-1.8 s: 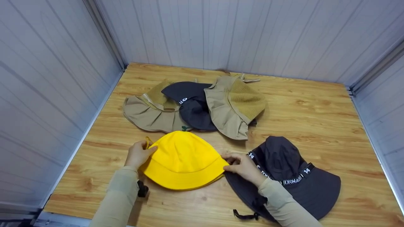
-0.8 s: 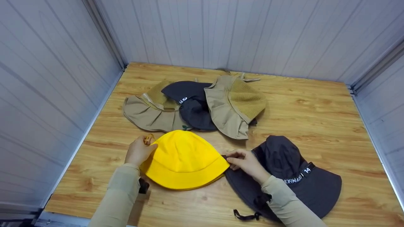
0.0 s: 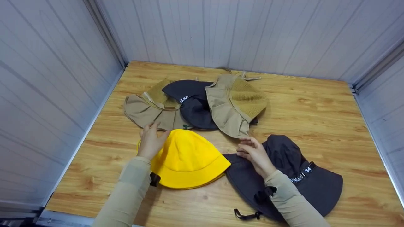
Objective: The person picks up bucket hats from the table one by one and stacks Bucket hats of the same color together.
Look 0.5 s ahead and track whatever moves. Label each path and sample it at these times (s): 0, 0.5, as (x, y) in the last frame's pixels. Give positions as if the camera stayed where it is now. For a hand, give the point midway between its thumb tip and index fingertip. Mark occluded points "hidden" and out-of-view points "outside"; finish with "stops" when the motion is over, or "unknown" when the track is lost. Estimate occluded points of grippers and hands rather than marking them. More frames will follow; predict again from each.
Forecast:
left hand: (163, 124) (181, 119)

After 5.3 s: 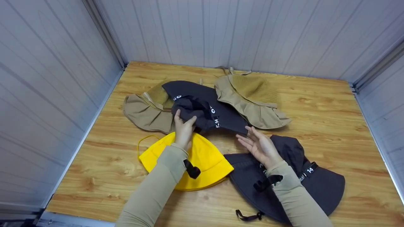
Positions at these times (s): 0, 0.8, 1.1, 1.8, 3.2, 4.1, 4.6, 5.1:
black bucket hat with lettered band: (203, 108) (201, 107) (199, 107) (198, 110) (208, 121) (202, 113) (196, 116) (191, 116)
left hand: (185, 112) (201, 123) (202, 122) (198, 120) (192, 127) (175, 115) (196, 118) (188, 124)
right hand: (248, 126) (235, 128) (224, 131) (226, 134) (230, 125) (222, 123) (214, 127) (214, 129)

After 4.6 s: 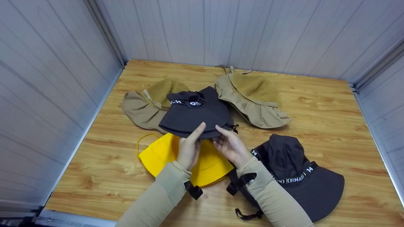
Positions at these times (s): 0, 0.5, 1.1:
black bucket hat with lettered band: (196, 113) (192, 114) (186, 116)
left hand: (196, 116) (188, 122) (174, 124)
right hand: (214, 125) (214, 128) (226, 121)

